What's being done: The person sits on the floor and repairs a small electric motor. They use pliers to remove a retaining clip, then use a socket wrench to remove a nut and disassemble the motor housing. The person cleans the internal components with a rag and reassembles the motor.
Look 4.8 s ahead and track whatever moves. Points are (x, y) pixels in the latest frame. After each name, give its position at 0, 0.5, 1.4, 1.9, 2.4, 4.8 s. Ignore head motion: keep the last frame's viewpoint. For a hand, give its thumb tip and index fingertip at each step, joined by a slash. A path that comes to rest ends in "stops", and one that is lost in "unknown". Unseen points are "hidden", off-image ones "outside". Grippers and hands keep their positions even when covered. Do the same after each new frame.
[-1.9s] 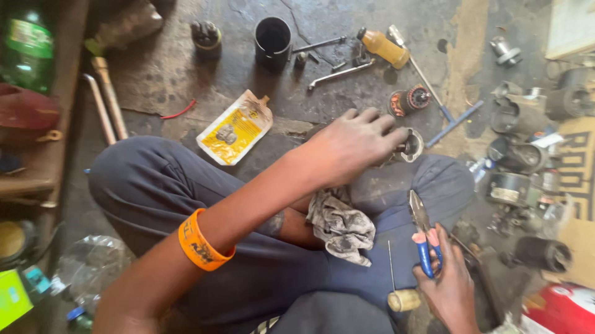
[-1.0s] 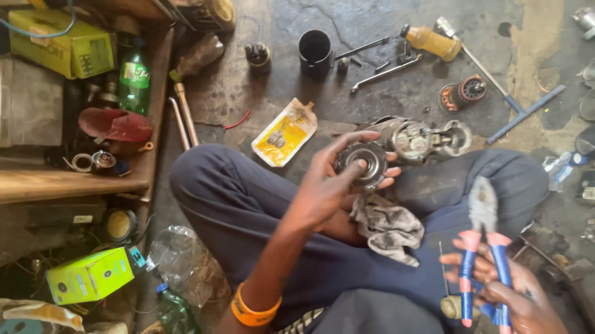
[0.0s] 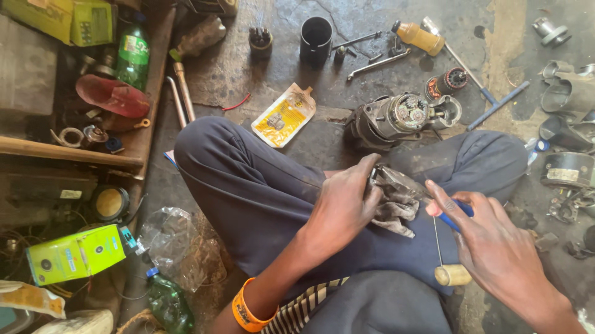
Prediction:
pliers with blue and pink handles: (430, 199) (409, 207) (420, 234) (418, 240) (416, 235) (430, 215)
round black notched gear cover: (374, 178) (375, 188) (376, 202) (372, 208) (371, 202) hidden
left hand: (378, 187)/(376, 154) (364, 187)/(365, 168) (387, 195)/(384, 192) (381, 201)/(381, 197) (381, 196)/(380, 194) (387, 198)/(387, 197)
right hand: (464, 232)/(432, 179) (441, 235)/(419, 192) (435, 260)/(431, 229) (436, 271)/(428, 228) (440, 265)/(429, 229) (449, 243)/(435, 205)

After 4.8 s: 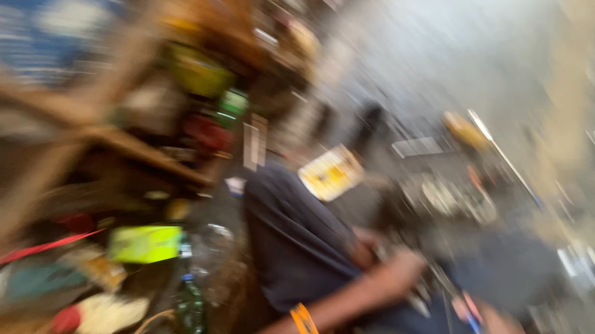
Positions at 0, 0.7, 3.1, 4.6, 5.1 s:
pliers with blue and pink handles: (459, 299) (454, 322) (478, 292) (482, 315) (478, 317)
round black notched gear cover: hidden (413, 277) hidden (435, 280) hidden
left hand: (416, 269)/(416, 268) (424, 278)/(412, 279) (455, 239)/(465, 240) (431, 286)/(442, 271) (419, 293)/(428, 280)
right hand: outside/(467, 290) outside/(462, 321) (510, 323)/(500, 303) outside/(497, 308) outside/(499, 319)

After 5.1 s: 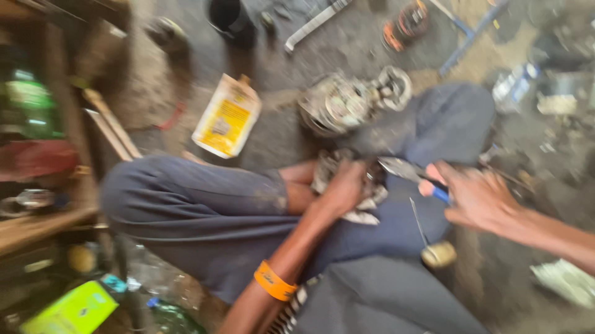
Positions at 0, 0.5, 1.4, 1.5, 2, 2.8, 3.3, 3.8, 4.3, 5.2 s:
pliers with blue and pink handles: (424, 179) (413, 183) (406, 182) (406, 181) (402, 191) stops
round black notched gear cover: hidden hidden (347, 194) (346, 196) (371, 204) (365, 107) (360, 104) (351, 108) (356, 106) (356, 107)
left hand: (367, 188)/(372, 171) (360, 175)/(360, 167) (312, 153)/(367, 164) (319, 148)/(375, 169) (351, 160)/(387, 169) (335, 144)/(351, 148) (336, 146)/(348, 151) (338, 145)/(348, 151) stops
right hand: (457, 209)/(441, 173) (445, 219)/(439, 174) (433, 221)/(409, 171) (430, 220)/(411, 171) (374, 240)/(373, 183) (386, 133)/(342, 91) (391, 117)/(342, 107) (380, 139)/(345, 70) (366, 137)/(345, 75) (368, 134)/(341, 86)

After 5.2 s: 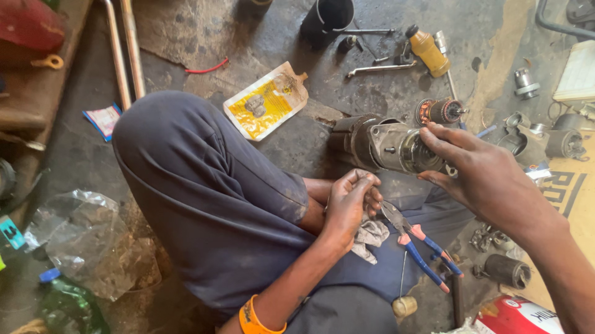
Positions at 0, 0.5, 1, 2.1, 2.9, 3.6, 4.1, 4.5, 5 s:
pliers with blue and pink handles: (409, 234) (409, 234) (403, 231) (439, 245) (438, 179) (483, 241) (416, 244) (445, 247) (455, 257)
round black notched gear cover: (426, 152) (428, 149) (412, 147) (419, 153) (423, 157) (430, 156) stops
left hand: (370, 175)/(375, 185) (373, 123)/(374, 119) (406, 134)/(392, 116) (426, 139)/(400, 135) (408, 155)/(418, 133) (416, 188)/(433, 128) (419, 186)/(441, 132) (442, 165)/(445, 120) (412, 191)/(440, 127)
right hand: (425, 177)/(422, 130) (442, 182)/(460, 119) (401, 268)/(416, 223) (421, 275)/(424, 244) (433, 212)/(450, 161) (461, 270)/(494, 225) (418, 273)/(429, 234) (436, 277)/(444, 249) (436, 276)/(441, 259)

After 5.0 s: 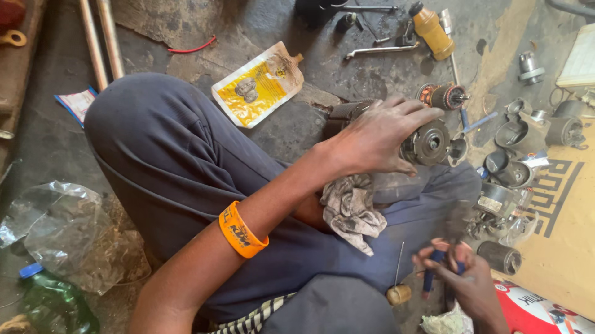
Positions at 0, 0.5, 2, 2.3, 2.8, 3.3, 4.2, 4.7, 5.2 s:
pliers with blue and pink handles: (449, 243) (441, 204) (483, 173) (452, 160) (455, 158) (442, 161) (450, 215) (402, 218) (435, 207)
round black notched gear cover: (430, 143) (418, 137) (413, 139) (415, 142) (415, 143) (410, 141) (394, 148) (387, 159) (387, 151)
left hand: (409, 177)/(441, 109) (417, 169)/(437, 109) (424, 146)/(426, 105) (427, 146)/(430, 106) (426, 147)/(428, 111) (423, 147)/(425, 114) (416, 152)/(419, 121) (395, 185)/(427, 123) (341, 172)/(333, 98)
right hand: (430, 262)/(435, 245) (423, 235)/(426, 211) (460, 194)/(476, 158) (455, 190)/(459, 152) (457, 176)/(460, 144) (451, 179)/(436, 163) (435, 228)/(454, 199) (395, 251)/(405, 226) (446, 232)/(469, 192)

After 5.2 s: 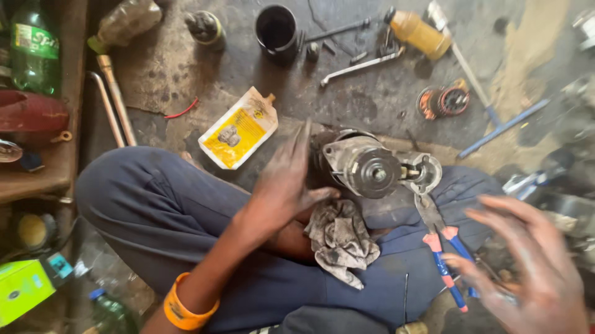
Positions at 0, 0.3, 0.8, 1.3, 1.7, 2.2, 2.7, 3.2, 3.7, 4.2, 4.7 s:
round black notched gear cover: (377, 173) (384, 175) (401, 177) (404, 186) (430, 188) (428, 186) (442, 193) (544, 212) (435, 270) (438, 273) (514, 253)
left hand: (331, 200)/(307, 129) (327, 216)/(327, 185) (400, 186)/(388, 134) (402, 178)/(403, 148) (400, 181)/(404, 144) (400, 180)/(404, 143) (400, 171)/(403, 146) (400, 189)/(394, 129) (413, 311)/(401, 212) (400, 309)/(412, 243) (339, 225)/(344, 198)
right hand: (447, 266)/(468, 218) (339, 170)/(333, 134) (360, 197)/(364, 124) (382, 138)/(402, 117) (434, 223)/(443, 152) (425, 220)/(430, 155) (428, 209)/(427, 151) (562, 208)/(580, 174) (465, 294)/(440, 230) (527, 274)/(468, 222) (455, 264)/(552, 224)

